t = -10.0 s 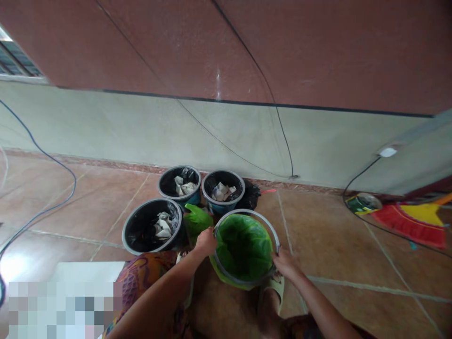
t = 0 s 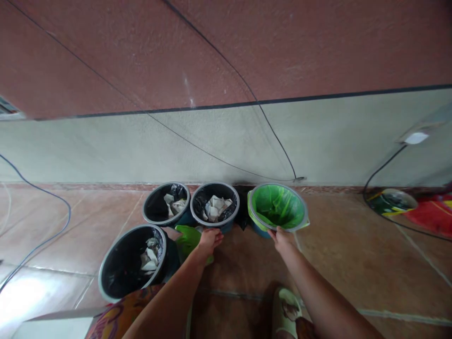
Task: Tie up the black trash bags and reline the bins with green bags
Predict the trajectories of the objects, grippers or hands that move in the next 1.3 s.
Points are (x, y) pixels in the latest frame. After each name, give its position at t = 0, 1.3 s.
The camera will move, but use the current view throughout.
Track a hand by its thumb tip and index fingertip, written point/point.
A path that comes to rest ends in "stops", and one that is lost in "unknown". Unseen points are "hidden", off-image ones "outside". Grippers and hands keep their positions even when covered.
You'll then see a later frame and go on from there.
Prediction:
bin lined with green bag: (277, 209) (268, 209)
grey plastic rim ring: (278, 185) (265, 184)
right hand: (275, 225)/(277, 224) (226, 221)/(228, 223)

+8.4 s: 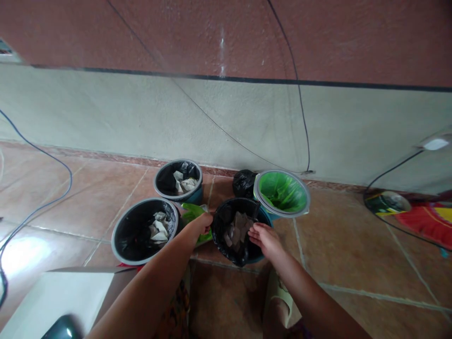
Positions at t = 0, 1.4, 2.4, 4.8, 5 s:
right hand: (253, 225)/(253, 226) (265, 220)/(269, 218) (278, 222)/(272, 218) (257, 220)/(256, 215) (252, 226)/(250, 223)

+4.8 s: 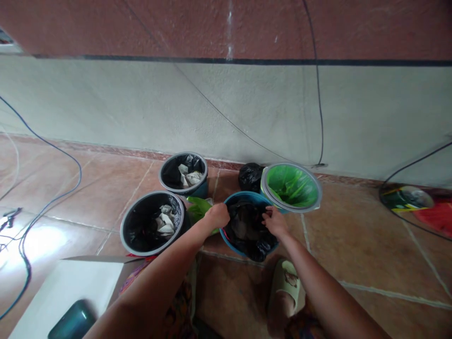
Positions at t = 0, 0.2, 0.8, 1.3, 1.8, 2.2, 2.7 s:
left hand: (228, 218)/(227, 221) (235, 220)/(227, 220) (237, 215)/(234, 212) (238, 209)/(241, 205) (246, 202)/(249, 194) (258, 216)/(264, 212) (266, 219)/(269, 223)
right hand: (264, 214)/(263, 209) (259, 220)/(256, 218) (260, 208)/(258, 208) (239, 226)/(237, 222) (255, 204)/(252, 204) (266, 194)/(263, 192) (267, 192)/(261, 189)

